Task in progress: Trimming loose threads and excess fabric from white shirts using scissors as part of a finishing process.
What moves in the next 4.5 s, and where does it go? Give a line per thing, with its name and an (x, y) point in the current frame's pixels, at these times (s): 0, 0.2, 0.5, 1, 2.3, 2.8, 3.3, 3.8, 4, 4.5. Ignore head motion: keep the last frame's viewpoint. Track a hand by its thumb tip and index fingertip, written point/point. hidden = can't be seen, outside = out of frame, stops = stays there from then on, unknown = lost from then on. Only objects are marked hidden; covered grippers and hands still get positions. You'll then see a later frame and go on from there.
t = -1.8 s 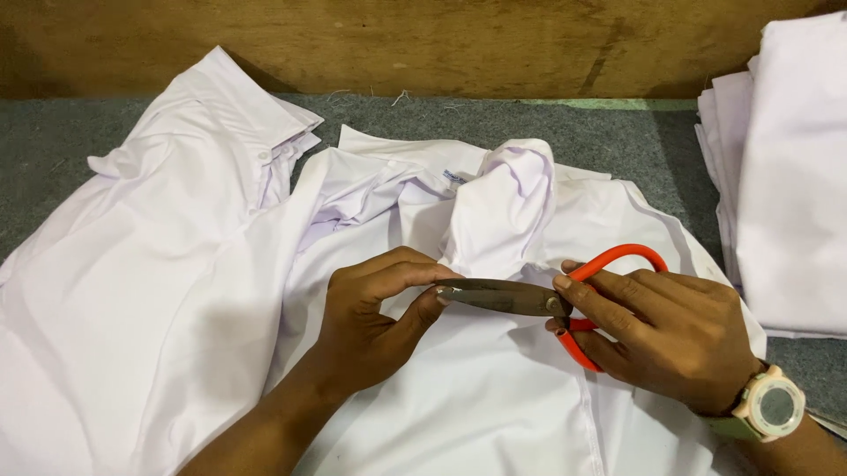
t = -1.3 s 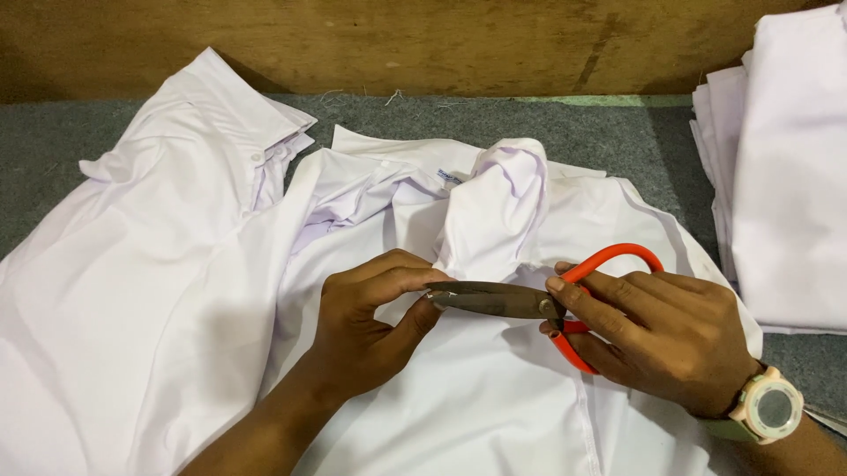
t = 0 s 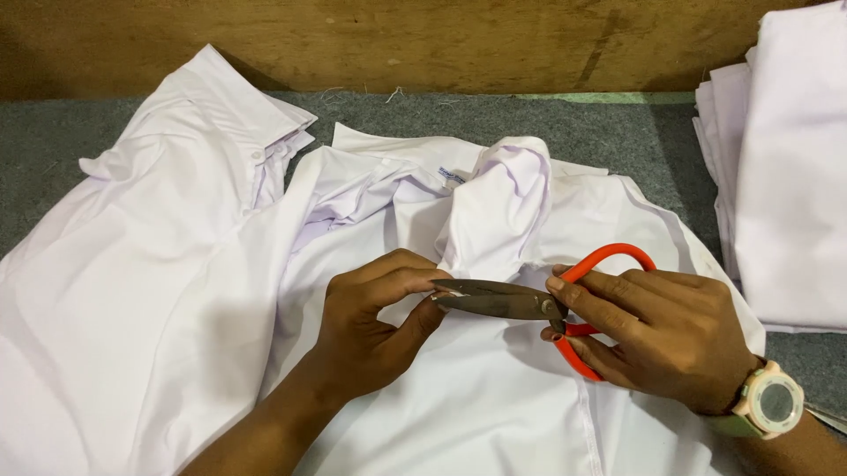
red-handled scissors: (551, 307) (550, 309) (550, 311) (549, 309) (709, 179) (731, 173) (690, 205) (643, 229) (631, 239) (615, 263)
white shirt with blue collar label: (492, 333) (492, 334) (492, 334) (492, 335) (495, 326) (502, 333) (502, 333) (505, 337) (513, 341) (510, 342)
left hand: (442, 298)/(448, 284) (448, 298)/(454, 284) (448, 301)/(458, 285) (446, 298)/(457, 281) (439, 286)/(448, 278) (362, 228)/(370, 240) (390, 221)/(383, 185) (424, 313)/(421, 195) (453, 289)/(423, 173) (479, 263)/(483, 239)
right hand: (558, 328)/(558, 283) (558, 328)/(555, 285) (557, 329)/(555, 286) (561, 323)/(554, 289) (703, 217)/(696, 181) (762, 179)/(702, 172) (657, 235)/(690, 191) (614, 269)/(648, 211) (604, 281)/(641, 221) (592, 290)/(627, 239)

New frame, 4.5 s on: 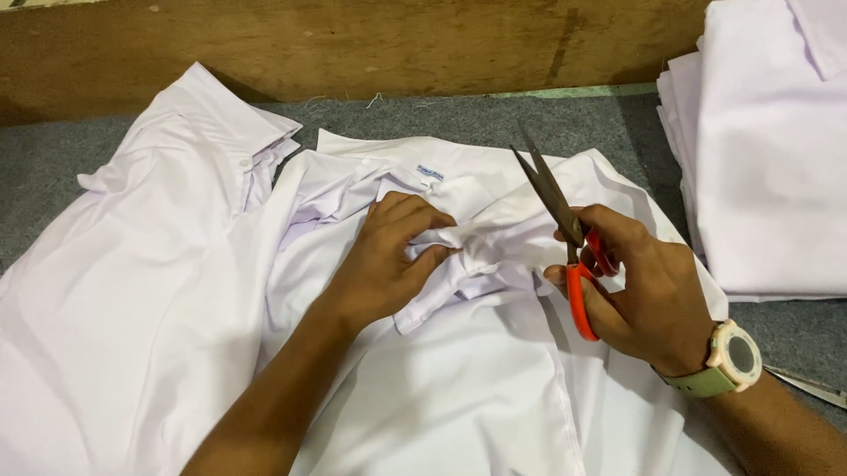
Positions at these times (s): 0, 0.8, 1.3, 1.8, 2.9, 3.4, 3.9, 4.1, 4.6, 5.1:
red-handled scissors: (573, 238) (533, 276) (532, 274) (532, 275) (521, 281) (520, 281) (520, 281) (518, 281) (519, 282) (538, 264)
white shirt with blue collar label: (483, 320) (472, 310) (467, 304) stops
left hand: (450, 248)/(453, 225) (416, 254)/(425, 242) (400, 244)/(405, 218) (406, 246)/(411, 232) (409, 251)/(414, 241) (411, 252)/(415, 243) stops
right hand: (556, 266)/(581, 215) (544, 304)/(538, 260) (546, 300)/(538, 253) (547, 305)/(540, 257) (536, 312)/(531, 264) (538, 311)/(528, 267) (531, 316)/(529, 269) (531, 315)/(528, 269) (537, 315)/(528, 271) (551, 296)/(550, 245)

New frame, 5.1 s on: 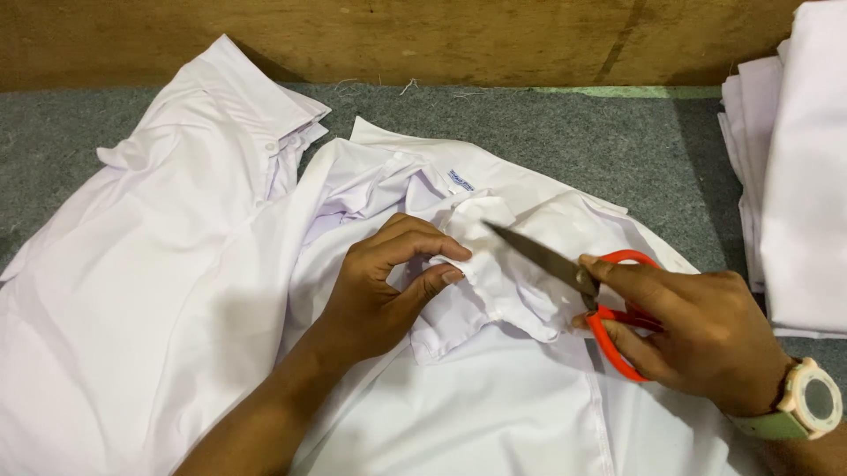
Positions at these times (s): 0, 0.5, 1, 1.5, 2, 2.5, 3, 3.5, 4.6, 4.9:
red-handled scissors: (585, 284) (664, 217) (630, 260) (629, 266) (619, 273) (601, 291) (588, 301) (587, 316) (591, 328) (589, 330)
left hand: (458, 269)/(465, 254) (441, 256)/(466, 246) (444, 261)/(441, 209) (432, 273)/(437, 208) (486, 336)/(495, 292) (465, 292)/(469, 294) (464, 290)/(470, 290) (450, 270)/(464, 265) (465, 294)/(447, 265) (466, 298)/(449, 266)
right hand: (596, 320)/(601, 265) (657, 243)/(651, 212) (607, 299)/(654, 244) (608, 301)/(652, 248) (601, 312)/(640, 254) (602, 329)/(618, 273) (595, 338)/(591, 280) (622, 347)/(593, 294) (612, 372)/(581, 305) (605, 377)/(581, 310)

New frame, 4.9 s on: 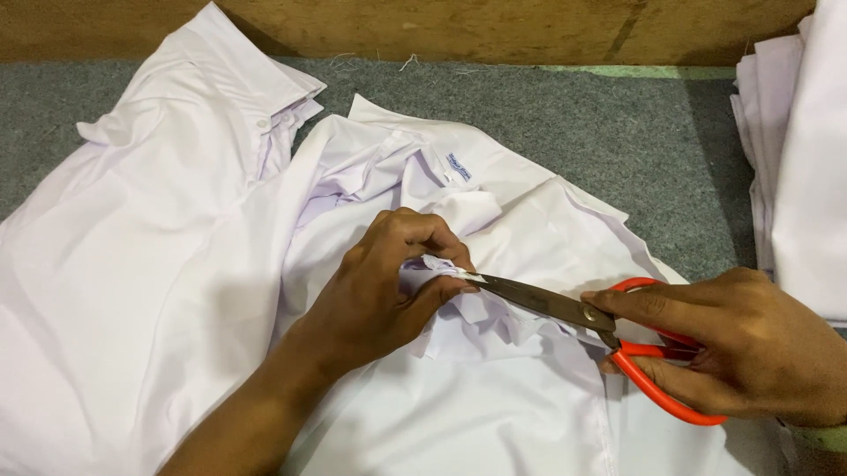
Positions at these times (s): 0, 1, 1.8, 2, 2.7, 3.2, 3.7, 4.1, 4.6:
red-handled scissors: (597, 319) (594, 318) (591, 320) (591, 320) (592, 313) (678, 193) (727, 169) (737, 164) (706, 183)
left hand: (471, 285)/(454, 251) (470, 285)/(447, 248) (461, 287)/(445, 248) (463, 289)/(444, 248) (469, 291)/(441, 244) (478, 288)/(485, 268) (474, 303)/(471, 288) (399, 217)/(399, 204) (402, 234)/(419, 256)
right hand: (613, 368)/(590, 298) (625, 361)/(594, 292) (614, 365)/(591, 292) (613, 368)/(591, 294) (617, 361)/(593, 289) (691, 215)/(654, 187) (757, 166)/(685, 154) (740, 168)/(709, 152) (672, 210)/(685, 164)

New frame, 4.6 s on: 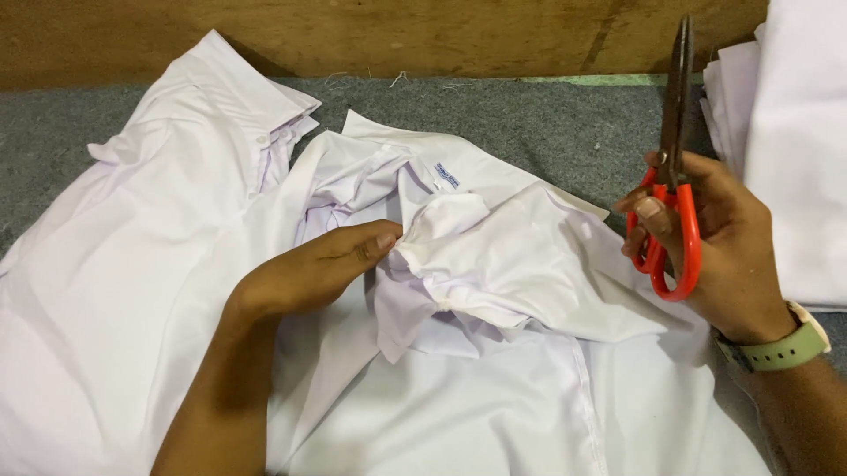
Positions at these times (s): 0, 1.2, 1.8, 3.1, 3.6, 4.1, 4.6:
red-handled scissors: (668, 178) (633, 214) (622, 233) (584, 301) (578, 265) (631, 220) (593, 242)
left hand: (391, 236)/(409, 257) (412, 309)/(403, 263) (484, 354)/(519, 306) (505, 342)/(486, 284) (473, 300)/(484, 256) (454, 257)/(440, 259) (503, 343)/(475, 284)
right hand: (640, 204)/(649, 162) (607, 254)/(629, 188) (600, 266)/(608, 200) (568, 375)/(600, 229) (556, 306)/(601, 226) (590, 261)/(650, 200) (560, 272)/(602, 219)

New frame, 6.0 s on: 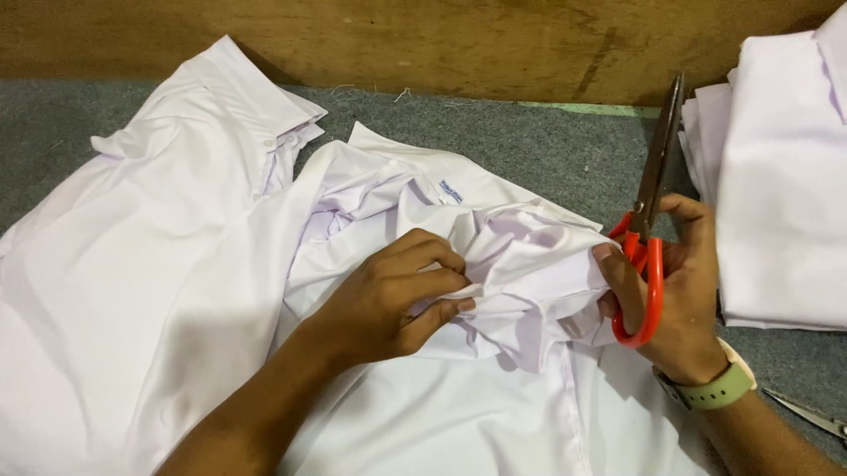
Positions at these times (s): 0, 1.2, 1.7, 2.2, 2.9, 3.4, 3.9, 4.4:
red-handled scissors: (642, 225) (677, 202) (779, 202) (795, 181) (764, 212) (760, 224) (785, 188) (815, 143)
white shirt with blue collar label: (500, 337) (498, 334) (502, 319) (490, 323) (488, 309) (484, 316) (455, 294) (455, 306)
left hand: (470, 306)/(467, 296) (489, 295)/(511, 277) (407, 230)/(391, 182) (368, 206)/(326, 159) (299, 180)/(256, 154) (223, 160)/(230, 182) (188, 155)/(220, 166) (266, 148)/(290, 166)
right hand: (600, 247)/(649, 214) (617, 254)/(681, 206) (731, 191)/(768, 186) (735, 179)/(797, 166) (736, 212)/(759, 211) (733, 221)/(770, 209) unknown

